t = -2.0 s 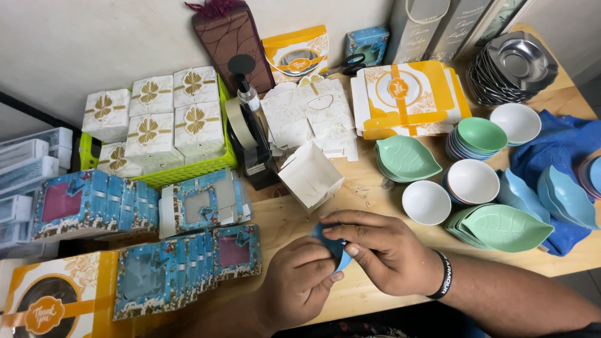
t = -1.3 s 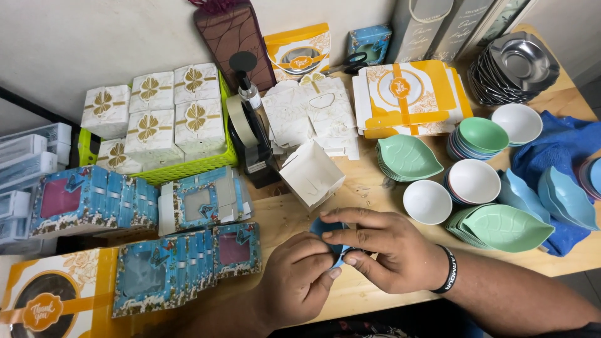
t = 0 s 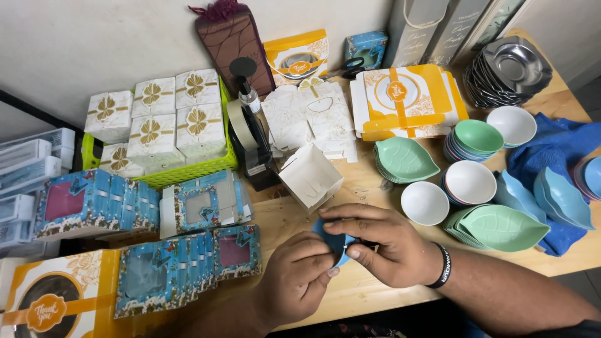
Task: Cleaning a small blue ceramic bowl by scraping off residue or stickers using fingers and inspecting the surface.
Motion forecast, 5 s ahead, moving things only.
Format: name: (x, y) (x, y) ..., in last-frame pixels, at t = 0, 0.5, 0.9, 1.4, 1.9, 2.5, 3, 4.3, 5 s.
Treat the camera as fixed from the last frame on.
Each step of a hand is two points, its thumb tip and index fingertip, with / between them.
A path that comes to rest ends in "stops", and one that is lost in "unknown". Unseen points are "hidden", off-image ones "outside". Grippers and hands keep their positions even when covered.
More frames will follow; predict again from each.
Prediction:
small blue bowl: (333, 241) (333, 242) (333, 240) (334, 236) (327, 235) (331, 240) (320, 231) (316, 233) (321, 237)
small metal scraping tool: (356, 242) (356, 239) (361, 234) (370, 213) (365, 234) (367, 223) (351, 242) (346, 243) (350, 246)
left hand: (338, 264)/(339, 262) (334, 264)/(336, 263) (334, 262)/(337, 261) (327, 260)/(333, 257) (326, 253)/(327, 248) (325, 256)/(319, 246) (334, 252)/(324, 252) (333, 258)/(325, 261) (336, 262)/(328, 261)
right hand: (352, 251)/(327, 226) (353, 247)/(327, 226) (355, 241)/(328, 220) (373, 223)/(345, 196) (347, 254)/(329, 213) (352, 231)/(341, 222) (345, 249)/(327, 214) (342, 246)/(325, 216) (343, 250)/(324, 226)

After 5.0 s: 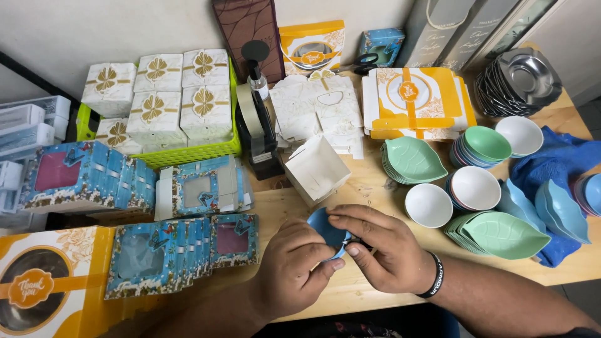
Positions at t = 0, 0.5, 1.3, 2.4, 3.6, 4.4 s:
small blue bowl: (328, 231) (333, 231) (337, 240) (332, 243) (324, 231) (324, 233)
small metal scraping tool: (358, 242) (370, 229) (374, 244) (372, 243) (352, 246) (351, 246)
right hand: (351, 246)/(332, 220) (363, 232)/(345, 203) (352, 244)/(352, 248) (347, 266)/(337, 222) (346, 250)/(328, 215) (346, 250)/(327, 222)

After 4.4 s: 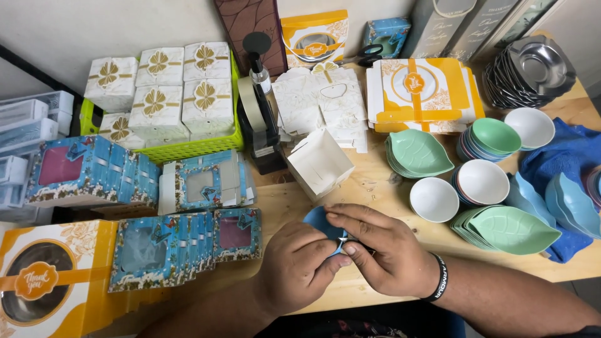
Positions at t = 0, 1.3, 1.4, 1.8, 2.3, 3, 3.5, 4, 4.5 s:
small blue bowl: (326, 228) (326, 231) (325, 231) (327, 231) (326, 230) (338, 238) (338, 228) (341, 233) (344, 241)
small metal scraping tool: (354, 241) (354, 244) (354, 246) (353, 233) (352, 231) (372, 231) (376, 212) (371, 219) (366, 229)
left hand: (349, 256)/(331, 256) (351, 258)/(333, 257) (351, 258)/(331, 260) (353, 260)/(334, 257) (351, 260)/(334, 257) (338, 257)/(338, 245) (339, 256)/(335, 243) (341, 263)/(338, 253) (343, 269)/(339, 264)
right hand: (349, 245)/(329, 217) (349, 249)/(327, 222) (349, 250)/(327, 221) (351, 241)/(330, 215) (352, 237)/(329, 215) (353, 242)/(342, 224) (378, 222)/(347, 200) (375, 231)/(348, 193) (366, 238)/(333, 214)

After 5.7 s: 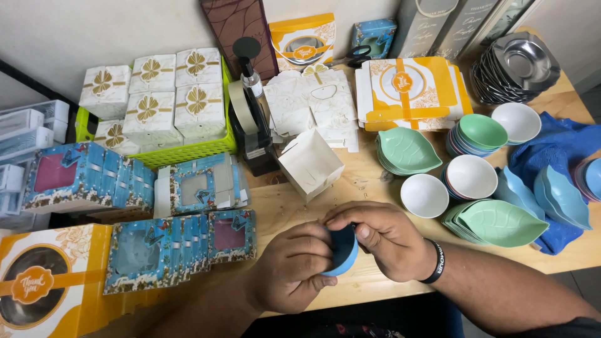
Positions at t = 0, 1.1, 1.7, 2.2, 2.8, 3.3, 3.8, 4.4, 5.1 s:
small blue bowl: (339, 249) (326, 235) (326, 237) (324, 236) (326, 244) (320, 231) (318, 248) (274, 277) (271, 286)
small metal scraping tool: (354, 225) (346, 233) (337, 235) (355, 226) (345, 232) (353, 233) (350, 270) (342, 317) (324, 239)
left hand: (336, 280)/(329, 270) (337, 253)/(329, 238) (340, 259)/(332, 246) (327, 256)/(322, 244) (325, 260)/(326, 247) (316, 244)/(323, 227) (340, 276)/(324, 216) (292, 298)/(264, 243) (286, 304)/(269, 254)
right hand: (359, 230)/(331, 227) (345, 243)/(322, 213) (344, 243)/(324, 224) (351, 233)/(331, 211) (350, 239)/(333, 230) (329, 252)/(321, 211) (331, 273)/(316, 259) (337, 322)/(331, 310) (323, 242)/(317, 225)

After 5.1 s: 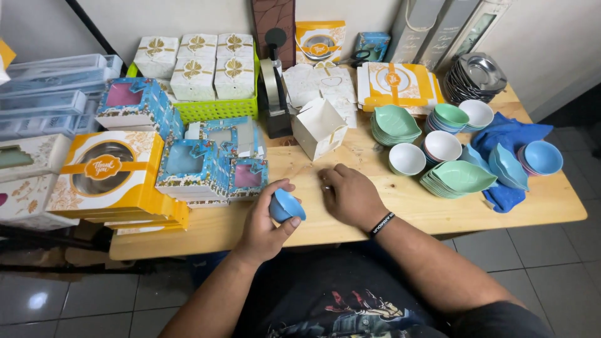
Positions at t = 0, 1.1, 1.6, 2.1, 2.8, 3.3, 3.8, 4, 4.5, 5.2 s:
small blue bowl: (286, 207) (283, 203) (284, 204) (285, 205) (286, 203) (328, 156) (330, 159) (330, 157) (334, 161) (333, 163)
small metal scraping tool: (327, 188) hidden hidden hidden (361, 185) (374, 127) (362, 150) (362, 156) stops
left hand: (298, 220)/(286, 182) (293, 215)/(283, 180) (295, 216)/(284, 182) (296, 217)/(286, 182) (295, 214)/(285, 179) (345, 185)/(335, 125) (345, 184)/(336, 136) (345, 180)/(335, 133) (344, 188)/(338, 135) (346, 188)/(338, 139)
right hand: (326, 191)/(322, 176) (365, 202)/(363, 176) (328, 193)/(318, 171) (343, 189)/(338, 162) (356, 190)/(353, 179) (362, 131)/(348, 98) (364, 157)/(347, 137) (359, 163)/(348, 148) (356, 161)/(345, 158) (358, 155)/(351, 165)

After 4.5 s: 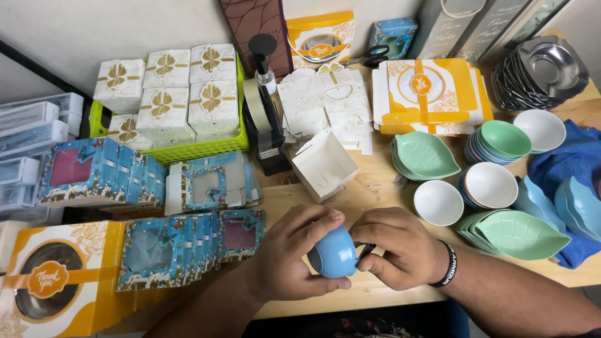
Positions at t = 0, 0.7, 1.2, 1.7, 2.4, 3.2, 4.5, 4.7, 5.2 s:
small blue bowl: (333, 252) (334, 251) (333, 250) (335, 254) (334, 249) (327, 240) (297, 227) (295, 222) (300, 226)
small metal scraping tool: (364, 251) (365, 245) (366, 242) (366, 246) (369, 238) (366, 241) (332, 250) stops
left hand: (349, 284)/(338, 217) (351, 285)/(339, 219) (353, 281)/(341, 221) (352, 285)/(345, 229) (351, 280)/(343, 219) (347, 275)/(331, 207) (273, 237)/(305, 193) (259, 217)/(305, 191) (261, 218)/(310, 190)
right hand: (363, 266)/(350, 242) (365, 257)/(358, 250) (363, 254)/(351, 242) (365, 258)/(350, 246) (368, 250)/(351, 235) (365, 254)/(354, 237) (329, 259)/(314, 244) (330, 255)/(310, 243) (325, 261)/(324, 250)

